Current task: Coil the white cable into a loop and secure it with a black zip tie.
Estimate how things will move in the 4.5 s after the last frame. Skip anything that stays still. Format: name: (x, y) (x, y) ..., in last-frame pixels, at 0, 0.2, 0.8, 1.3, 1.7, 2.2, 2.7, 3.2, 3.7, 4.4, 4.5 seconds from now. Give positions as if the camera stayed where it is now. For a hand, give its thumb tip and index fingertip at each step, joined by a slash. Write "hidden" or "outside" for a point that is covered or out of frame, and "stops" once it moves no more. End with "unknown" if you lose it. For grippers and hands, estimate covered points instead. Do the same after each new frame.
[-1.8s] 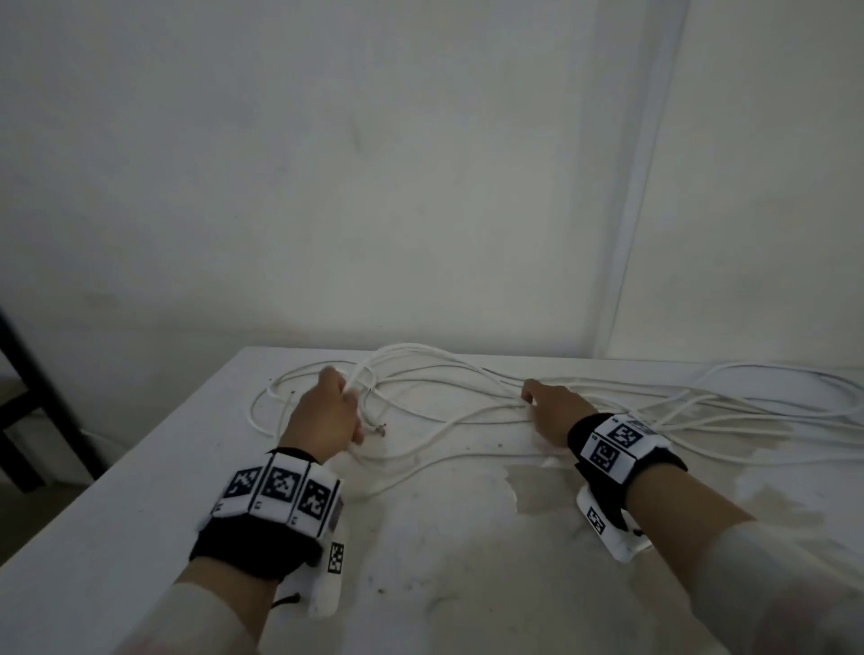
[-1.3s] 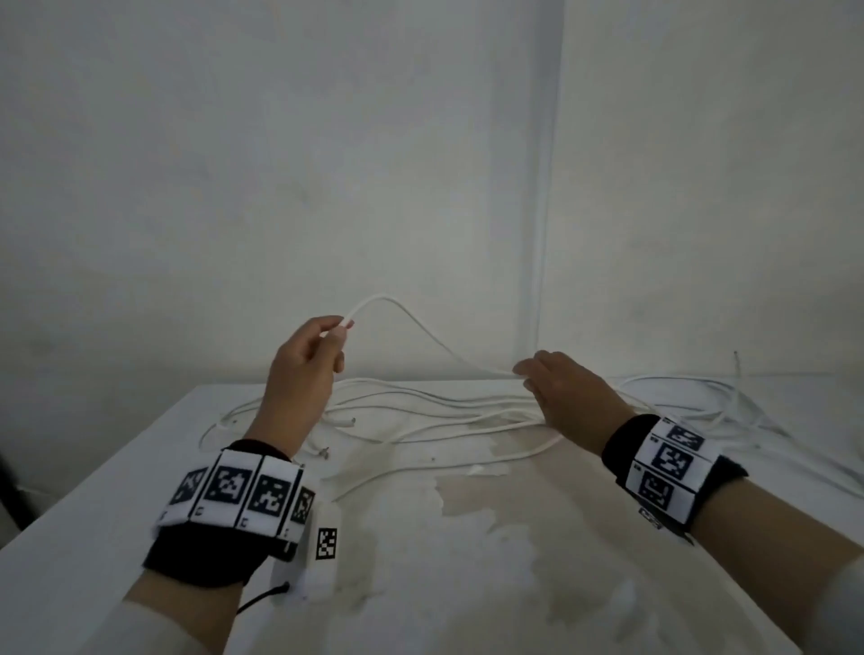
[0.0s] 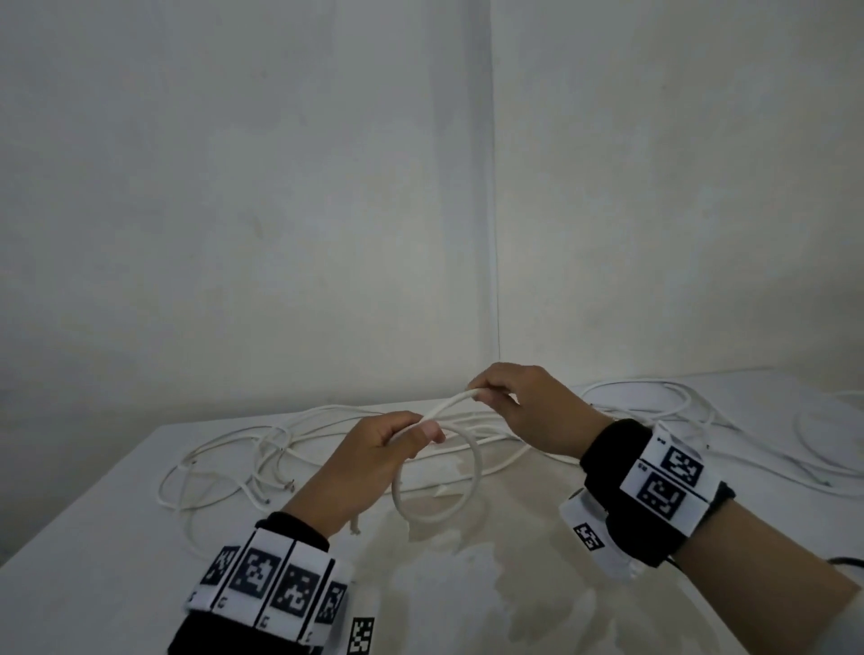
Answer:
white cable: (474, 473) (461, 508) (463, 499) (470, 499) (466, 503) (458, 510) (455, 508) (458, 488) (460, 478) (369, 426) (362, 425)
left hand: (427, 415)/(443, 440) (430, 414)/(448, 437) (436, 409)/(445, 426) (391, 424)/(419, 435) (425, 443)/(416, 435) (409, 438)/(390, 450) (408, 440)/(411, 460) (391, 407)/(411, 446) (389, 393)/(403, 430) (311, 397)/(308, 428) (317, 399)/(315, 430)
right hand: (473, 388)/(460, 387) (433, 417)/(429, 421) (447, 403)/(445, 432) (465, 397)/(473, 428) (464, 396)/(471, 421) (452, 414)/(470, 443) (466, 408)/(477, 436) (469, 390)/(474, 416) (470, 388)/(474, 411) (515, 441)/(502, 426) (503, 438)/(484, 432)

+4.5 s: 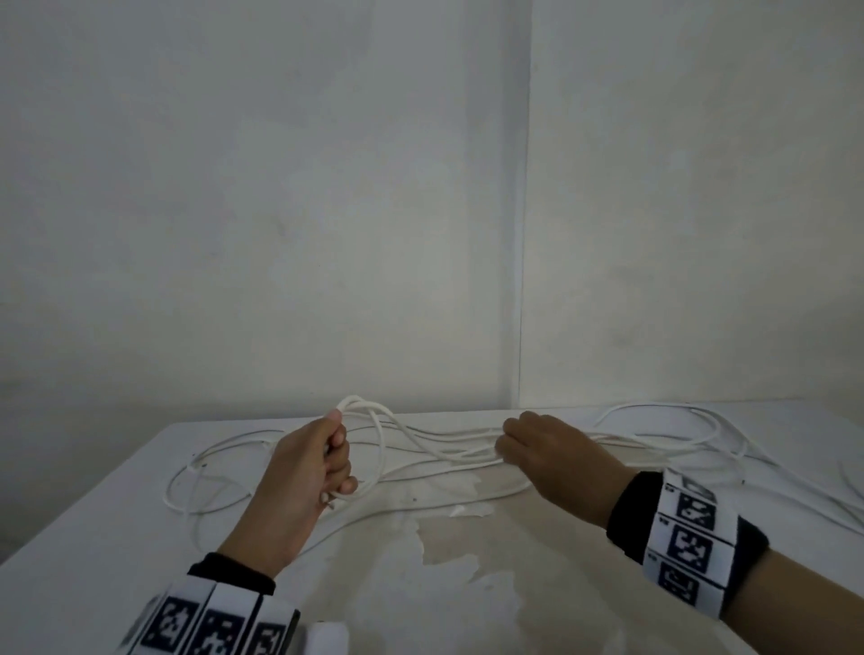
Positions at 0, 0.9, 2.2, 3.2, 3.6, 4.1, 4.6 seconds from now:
white cable: (382, 439) (418, 501) (462, 539) (482, 551) (477, 533) (480, 523) (403, 419)
left hand: (340, 410)/(337, 444) (431, 433)/(447, 487) (411, 415)/(454, 462) (445, 426)/(456, 476) (429, 414)/(446, 469) (428, 422)/(441, 462) (311, 383)/(321, 413)
right hand: (528, 461)/(511, 455) (435, 468)/(432, 461) (440, 413)/(457, 445) (461, 402)/(463, 434) (463, 391)/(463, 429) (466, 406)/(486, 442) (533, 425)/(530, 430)

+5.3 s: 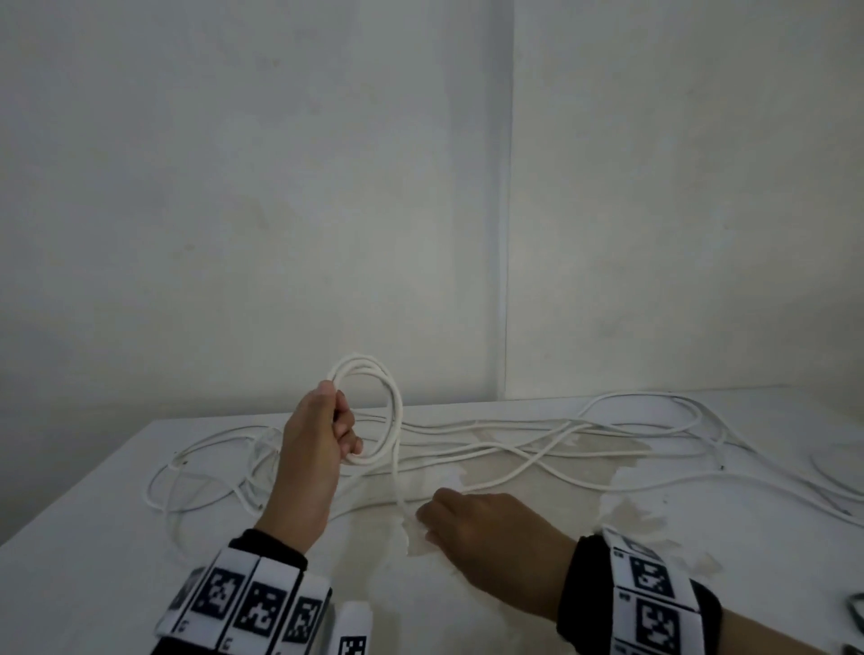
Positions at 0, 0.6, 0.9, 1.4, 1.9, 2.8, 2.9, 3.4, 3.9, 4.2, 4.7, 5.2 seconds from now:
white cable: (394, 416) (448, 500) (485, 523) (490, 563) (493, 557) (491, 569) (494, 578) (503, 569) (490, 556) (487, 554) (487, 537) (490, 543)
left hand: (330, 382)/(347, 408) (440, 438)/(440, 484) (448, 452)/(449, 499) (437, 448)/(443, 488) (434, 429)/(451, 473) (442, 436)/(463, 479) (461, 435)/(476, 482) (461, 433)/(474, 478) (451, 433)/(464, 471) (442, 430)/(457, 471) (436, 427)/(453, 468) (432, 443)/(473, 460)
right hand: (434, 534)/(435, 535) (455, 490)/(456, 464) (476, 440)/(490, 448) (465, 428)/(472, 461) (465, 427)/(468, 453) (464, 446)/(494, 470) (462, 450)/(486, 475) (482, 418)/(486, 460) (478, 459)/(469, 434) (478, 465)/(465, 462) (497, 456)/(479, 445) (499, 445)/(469, 426)

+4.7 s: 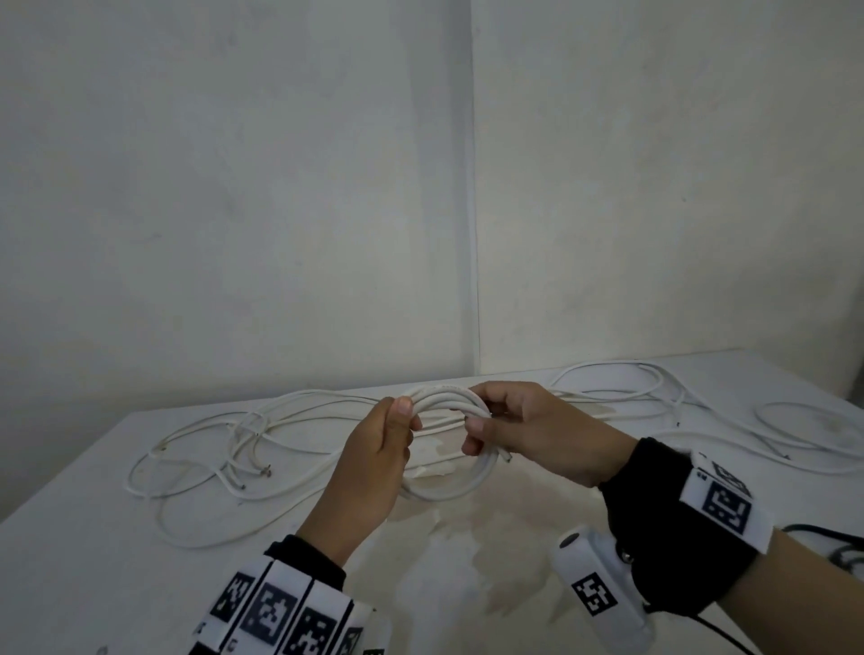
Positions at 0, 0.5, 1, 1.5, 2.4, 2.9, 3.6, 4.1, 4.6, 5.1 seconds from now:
white cable: (452, 492) (456, 498) (461, 522) (496, 541) (643, 634) (686, 611) (651, 571) (636, 565) (536, 549) (469, 544)
black zip tie: hidden hidden hidden hidden outside outside outside outside (625, 468) (500, 477)
left hand: (402, 395)/(420, 432) (400, 411)/(440, 425) (439, 406)/(436, 445) (466, 408)/(479, 457) (608, 476)/(613, 526) (637, 475)/(647, 520) (607, 455)/(614, 492) (596, 447)/(603, 485) (502, 445)/(512, 476) (451, 446)/(455, 433)
right hand: (460, 419)/(443, 409) (462, 409)/(434, 392) (467, 408)/(442, 411) (495, 409)/(467, 425) (693, 467)/(656, 466) (839, 610)/(852, 596) (773, 553)/(811, 553) (767, 487)/(758, 482) (580, 452)/(546, 444) (500, 478)/(514, 443)

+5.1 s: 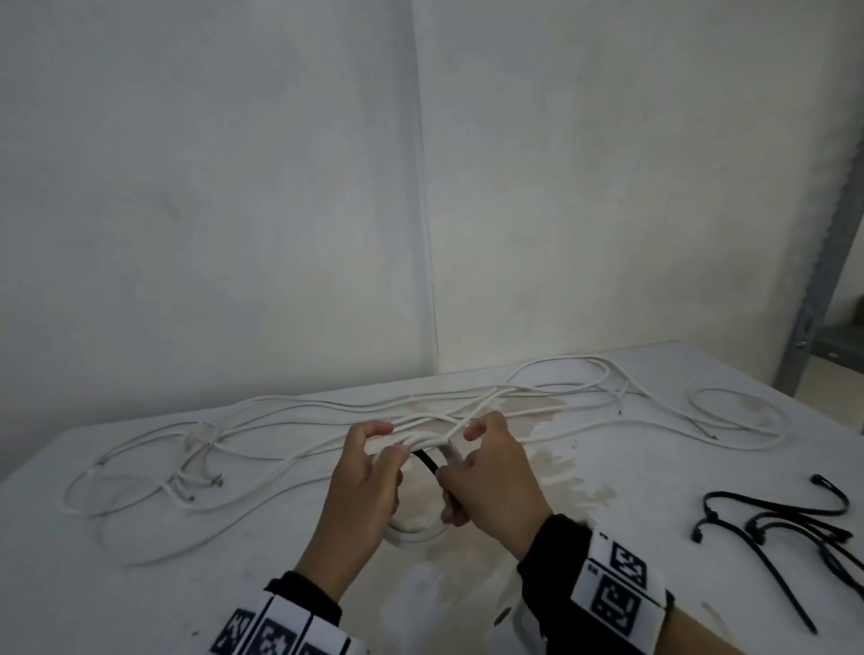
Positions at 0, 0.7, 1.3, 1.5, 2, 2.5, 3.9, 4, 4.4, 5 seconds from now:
white cable: (416, 535) (412, 536) (425, 543) (423, 545) (418, 541) (405, 541) (404, 560) (410, 561) (422, 562) (428, 565)
black zip tie: (427, 462) (397, 455) (409, 431) (407, 436) (396, 448) (388, 464) (386, 475) (387, 463) (389, 408) (411, 393)
left hand: (399, 441)/(402, 428) (395, 435)/(415, 429) (406, 437)/(420, 445) (395, 418)/(412, 446) (386, 419)/(411, 438) (386, 425)/(402, 445) (394, 431)/(413, 451) (397, 429)/(417, 449) (401, 428)/(422, 444) (419, 424)/(434, 451)
right hand: (446, 469)/(459, 435) (410, 487)/(397, 476) (413, 441)/(413, 451) (417, 437)/(414, 453) (406, 453)/(416, 477) (393, 439)/(400, 466) (387, 412)/(394, 437) (395, 392)/(401, 418) (389, 408)/(395, 431) (406, 381)/(415, 401)

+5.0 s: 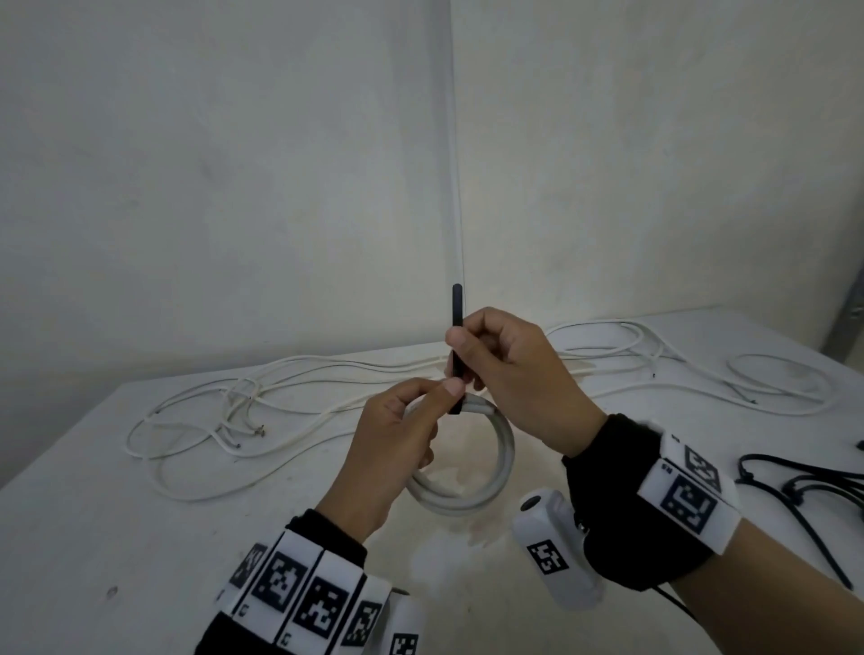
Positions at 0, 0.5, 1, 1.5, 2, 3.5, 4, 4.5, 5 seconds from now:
white cable: (464, 504) (461, 512) (437, 493) (419, 480) (358, 504) (59, 587) (77, 575) (58, 570) (37, 564)
black zip tie: (458, 331) (475, 327) (435, 332) (425, 332) (366, 350) (78, 506) (95, 496) (93, 491) (90, 487)
left hand: (455, 374)/(471, 400) (466, 382)/(476, 398) (435, 367)/(442, 385) (382, 393)/(402, 410) (339, 413)/(341, 376) (5, 541)/(28, 529) (12, 545)/(31, 527) (152, 458)/(156, 444) (263, 437)/(266, 414)
right hand: (442, 333)/(452, 352) (452, 333)/(471, 354) (439, 353)/(426, 381) (439, 359)/(445, 400) (386, 382)/(385, 420) (294, 415)/(317, 407) (325, 430)/(345, 415) (341, 447)/(346, 425) (335, 422)/(330, 403)

